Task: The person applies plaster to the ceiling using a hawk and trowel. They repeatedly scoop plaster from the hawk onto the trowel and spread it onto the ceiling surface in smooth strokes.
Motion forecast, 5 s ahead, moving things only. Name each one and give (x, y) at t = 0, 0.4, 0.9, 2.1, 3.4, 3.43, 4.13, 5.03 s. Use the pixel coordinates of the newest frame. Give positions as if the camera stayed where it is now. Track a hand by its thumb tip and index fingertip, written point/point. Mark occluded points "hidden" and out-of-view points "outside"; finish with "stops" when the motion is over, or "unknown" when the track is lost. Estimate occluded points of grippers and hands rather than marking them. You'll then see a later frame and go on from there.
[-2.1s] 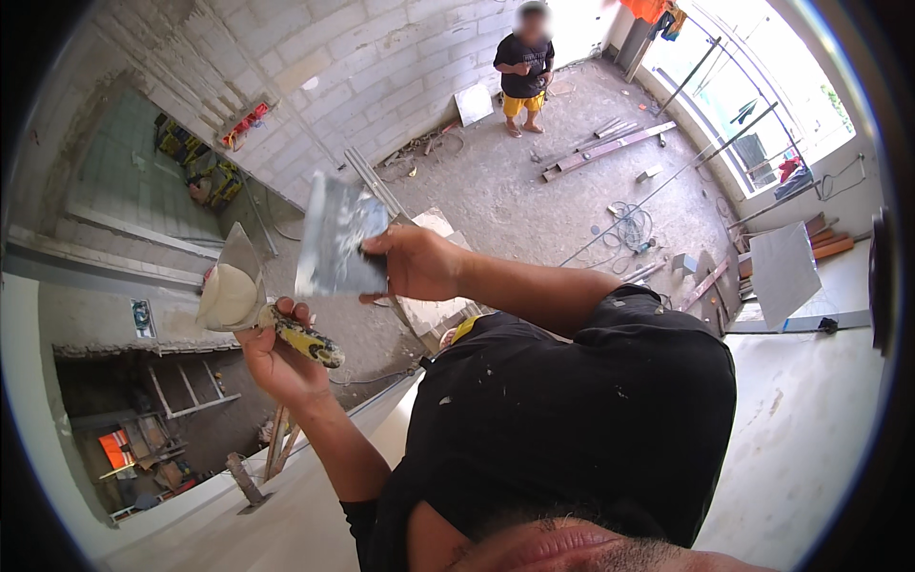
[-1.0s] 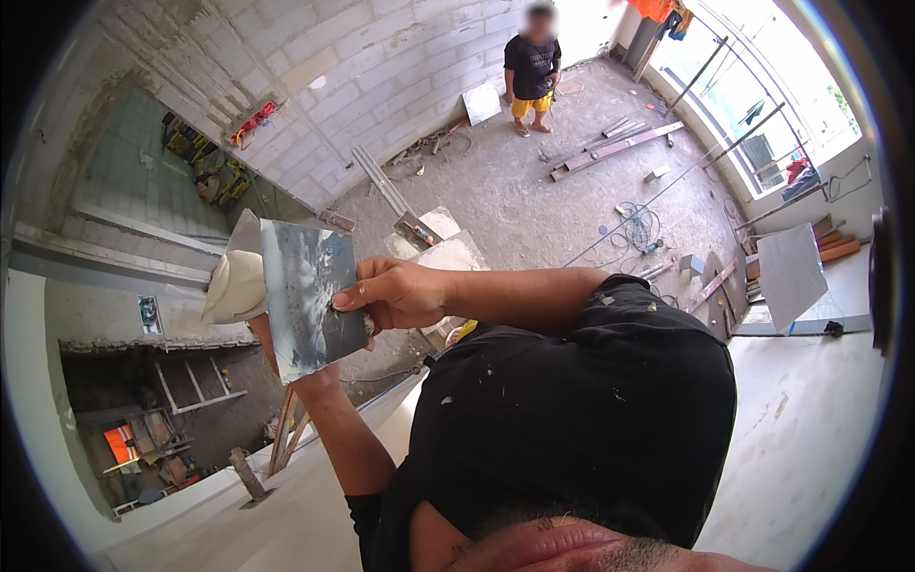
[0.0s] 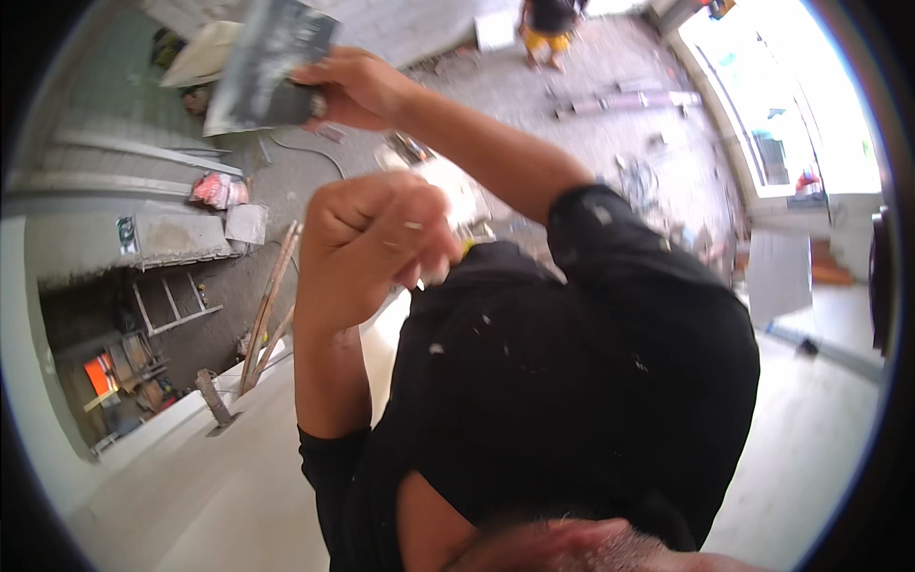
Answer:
putty knife with yellow-black handle: (212, 57) (183, 67) (162, 137) hidden (170, 221) (169, 221) (160, 234) (178, 345)
flat rectangular steel scraper: (272, 66) (243, 75) (212, 133) hidden (244, 220) (243, 219) (238, 224) (228, 321)
left hand: (421, 190)/(446, 239) (537, 241)/(551, 218) (612, 199)/(662, 186) (651, 155)/(628, 23) (229, 290)/(162, 281) (229, 289)/(162, 281) (227, 299)/(172, 273) (226, 345)/(215, 315)
right hand: (299, 73)/(287, 78) (264, 76)/(254, 88) (230, 135)/(231, 140) unknown

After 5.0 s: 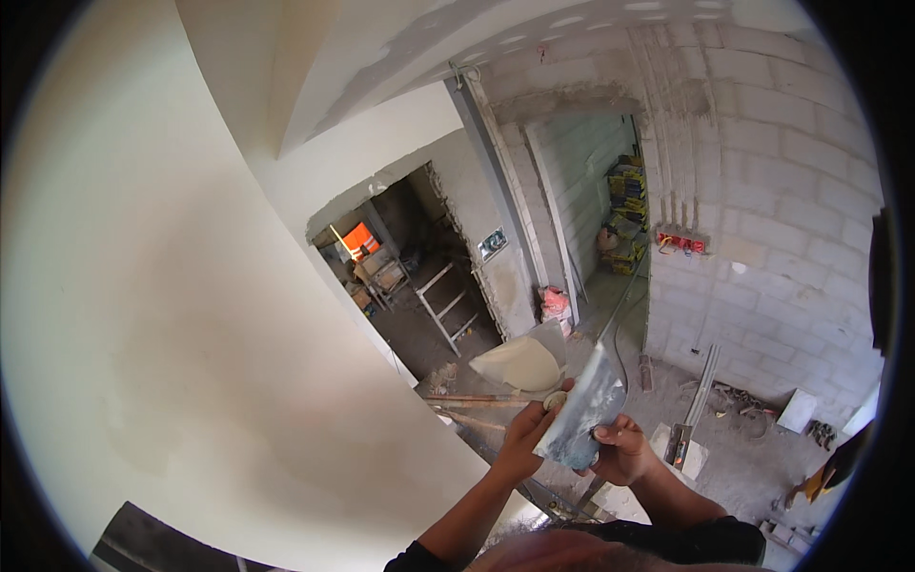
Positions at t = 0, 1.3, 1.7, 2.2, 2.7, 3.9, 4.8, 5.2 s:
putty knife with yellow-black handle: (533, 372) (498, 394) (499, 390) (501, 389) (505, 386) (507, 382) (516, 359) (508, 370)
flat rectangular steel scraper: (583, 410) (359, 63) (357, 54) (363, 36) (383, 4) (573, 53) (560, 311) (565, 272)
left hand: (556, 412)/(564, 394) (518, 406)/(526, 400) (518, 404)/(525, 395) (518, 405)/(528, 398) (522, 403)/(530, 394) (514, 403)/(517, 400) (511, 384)/(523, 357) (508, 396)/(514, 371)
right hand: (604, 428)/(584, 412) (363, 60)/(359, 63) (365, 47)/(360, 49) (380, 29)/(376, 31) outside (609, 61)/(588, 45) (568, 321)/(550, 305) (576, 291)/(566, 280)

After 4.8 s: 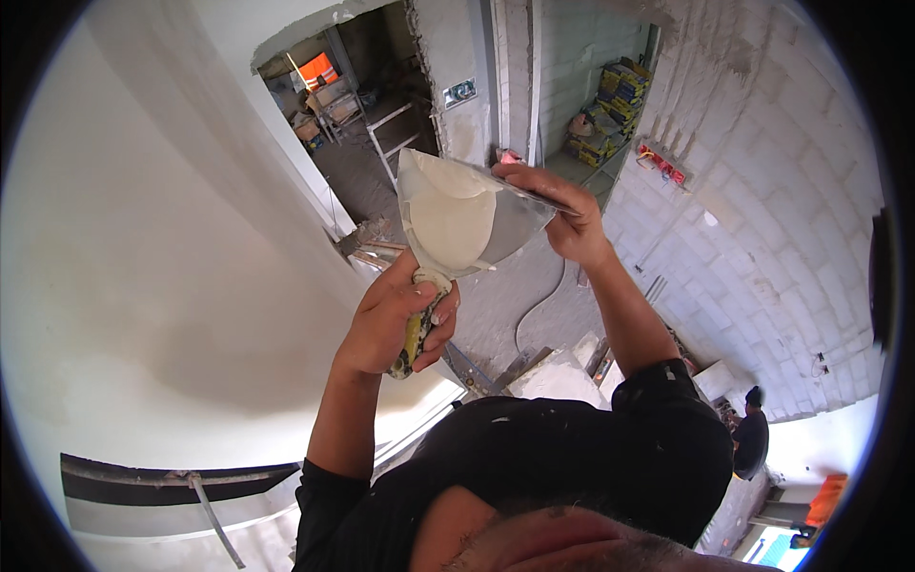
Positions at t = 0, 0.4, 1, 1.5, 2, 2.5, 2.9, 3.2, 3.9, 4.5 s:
putty knife with yellow-black handle: (446, 246) (433, 254) (437, 256) (449, 285) (439, 277) (446, 282) (449, 276) (449, 274) (451, 275) (448, 294)
flat rectangular steel scraper: (523, 192) (541, 143) (524, 67) outside hidden hidden hidden hidden hidden (631, 218)
left hand: (431, 284)/(457, 243) (426, 293)/(443, 255) (436, 287)/(447, 273) (452, 309)/(456, 301) (448, 306)/(453, 294) (452, 309)/(456, 299) (452, 302)/(459, 294) (452, 300)/(460, 288) (445, 303)/(456, 286) (441, 331)/(464, 300)
right hand: (530, 207)/(512, 181) (549, 171)/(539, 153) (541, 82)/(533, 70) outside unknown

